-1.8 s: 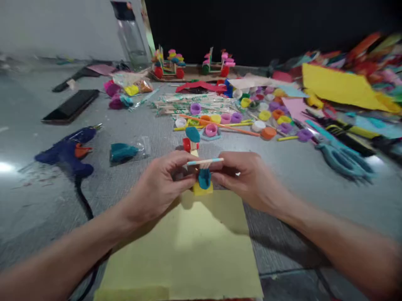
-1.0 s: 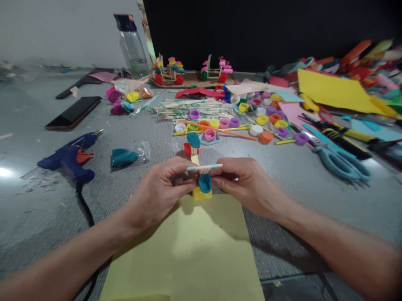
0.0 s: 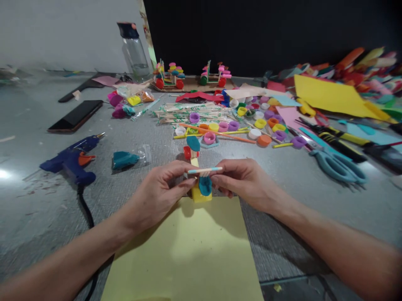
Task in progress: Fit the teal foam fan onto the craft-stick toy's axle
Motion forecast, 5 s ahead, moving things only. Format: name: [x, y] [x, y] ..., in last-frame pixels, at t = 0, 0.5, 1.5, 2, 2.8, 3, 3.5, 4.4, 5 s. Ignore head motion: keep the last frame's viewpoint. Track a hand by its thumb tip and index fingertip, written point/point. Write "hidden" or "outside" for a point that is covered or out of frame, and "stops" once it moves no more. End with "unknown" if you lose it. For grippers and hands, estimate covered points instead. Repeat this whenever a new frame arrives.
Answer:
left hand: [197, 180]/[207, 174] [204, 177]/[209, 178] [198, 181]/[205, 173] [203, 189]/[208, 177] [202, 190]/[204, 183] [204, 192]/[204, 183] [209, 193]/[215, 182] [206, 195]/[215, 174] [206, 194]/[216, 177]
right hand: [208, 178]/[212, 184] [204, 175]/[213, 185] [210, 181]/[216, 187] [203, 191]/[219, 191] [209, 184]/[222, 190] [210, 185]/[222, 190] [210, 184]/[224, 190] [208, 186]/[226, 192] [205, 190]/[223, 193]

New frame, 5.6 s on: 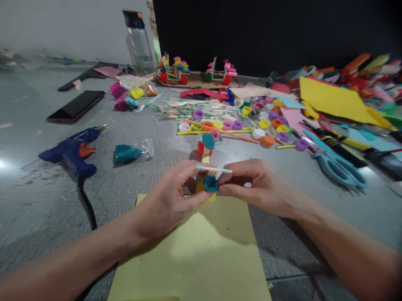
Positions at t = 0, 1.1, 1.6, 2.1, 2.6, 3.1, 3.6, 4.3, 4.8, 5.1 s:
left hand: [210, 191]/[221, 173] [209, 192]/[219, 175] [210, 191]/[217, 176] [210, 191]/[217, 176] [211, 194]/[217, 169] [206, 184]/[206, 189] [203, 185]/[204, 190] [202, 191]/[206, 186] [207, 189]/[212, 193] [208, 194]/[207, 188]
right hand: [216, 192]/[219, 195] [226, 191]/[228, 196] [227, 189]/[225, 191] [228, 190]/[221, 186] [232, 193]/[233, 188] [235, 193]/[233, 201] [236, 188]/[234, 196] [232, 192]/[232, 195] [226, 191]/[230, 198] [236, 192]/[244, 195]

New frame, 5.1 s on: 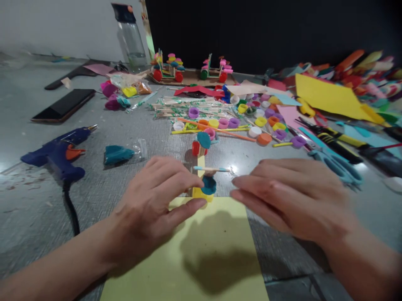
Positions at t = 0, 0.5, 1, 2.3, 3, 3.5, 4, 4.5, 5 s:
craft-stick toy bike with teal seat and basket: [203, 169] [202, 167] [197, 154] [198, 156] [195, 157] [202, 154] [209, 147] [215, 152] [227, 159]
left hand: [202, 196]/[201, 190] [201, 199]/[203, 174] [188, 183]/[194, 164] [184, 168]/[182, 150] [173, 151]/[178, 156] [186, 149]/[183, 161] [182, 156]/[187, 147] [198, 168]/[203, 159] [210, 173]/[214, 164]
right hand: [230, 194]/[239, 197] [228, 168]/[224, 173] [217, 179]/[212, 185] [211, 164]/[204, 147] [209, 166]/[213, 172] [215, 170]/[204, 164] [215, 164]/[209, 160] [219, 164]/[218, 167] [242, 174]/[242, 175]

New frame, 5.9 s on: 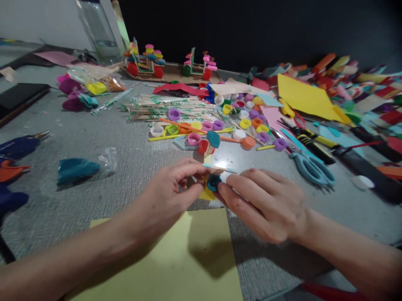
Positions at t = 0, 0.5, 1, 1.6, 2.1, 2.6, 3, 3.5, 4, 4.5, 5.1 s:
left hand: [203, 184]/[217, 183] [210, 173]/[217, 183] [210, 175]/[214, 180] [210, 175]/[213, 180] [208, 175]/[210, 184] [213, 177]/[216, 180] [213, 176]/[215, 181] [211, 176]/[215, 177] [211, 173]/[212, 179] [211, 175]/[212, 181] [211, 175]/[211, 176]
right hand: [221, 193]/[229, 201] [221, 190]/[223, 192] [236, 194]/[232, 191] [231, 195]/[218, 180] [218, 185]/[219, 187] [222, 183]/[220, 188] [219, 184]/[217, 186] [221, 184]/[217, 185] [232, 187]/[219, 181] [229, 191]/[216, 183] [240, 177]/[229, 177]

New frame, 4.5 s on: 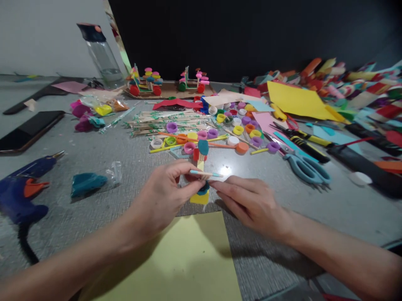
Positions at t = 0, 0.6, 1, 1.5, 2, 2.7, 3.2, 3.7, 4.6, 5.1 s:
left hand: [205, 181]/[206, 186] [205, 181]/[206, 181] [208, 181]/[209, 180] [209, 181]/[211, 184] [204, 182]/[206, 183] [204, 177]/[205, 182] [206, 183]/[207, 182] [198, 208]/[200, 208] [196, 204]/[189, 203] [189, 194]/[189, 195]
right hand: [222, 194]/[210, 188] [230, 181]/[221, 182] [220, 176]/[218, 177] [219, 177]/[215, 177] [214, 181]/[210, 186] [209, 182]/[218, 193] [208, 183]/[213, 192] [212, 185]/[215, 197] [202, 195]/[198, 200] [195, 193]/[191, 195]

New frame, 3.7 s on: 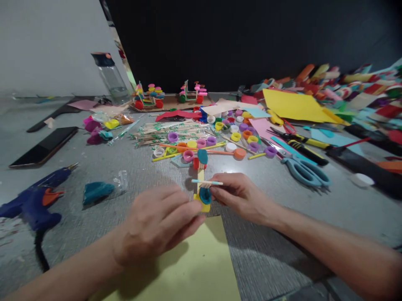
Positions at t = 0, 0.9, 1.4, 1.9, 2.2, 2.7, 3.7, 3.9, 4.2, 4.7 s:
left hand: [197, 212]/[198, 212] [195, 209]/[189, 208] [188, 200]/[188, 200] [187, 198]/[188, 200] [189, 200]/[188, 199] [188, 199]/[185, 202] [189, 199]/[183, 207] [191, 200]/[183, 201] [189, 202]/[185, 206] [185, 198]/[185, 193]
right hand: [210, 190]/[213, 201] [201, 200]/[197, 205] [194, 198]/[191, 200] [192, 196]/[190, 199] [193, 199]/[193, 201] [192, 196]/[189, 199] [190, 195]/[187, 200] stops

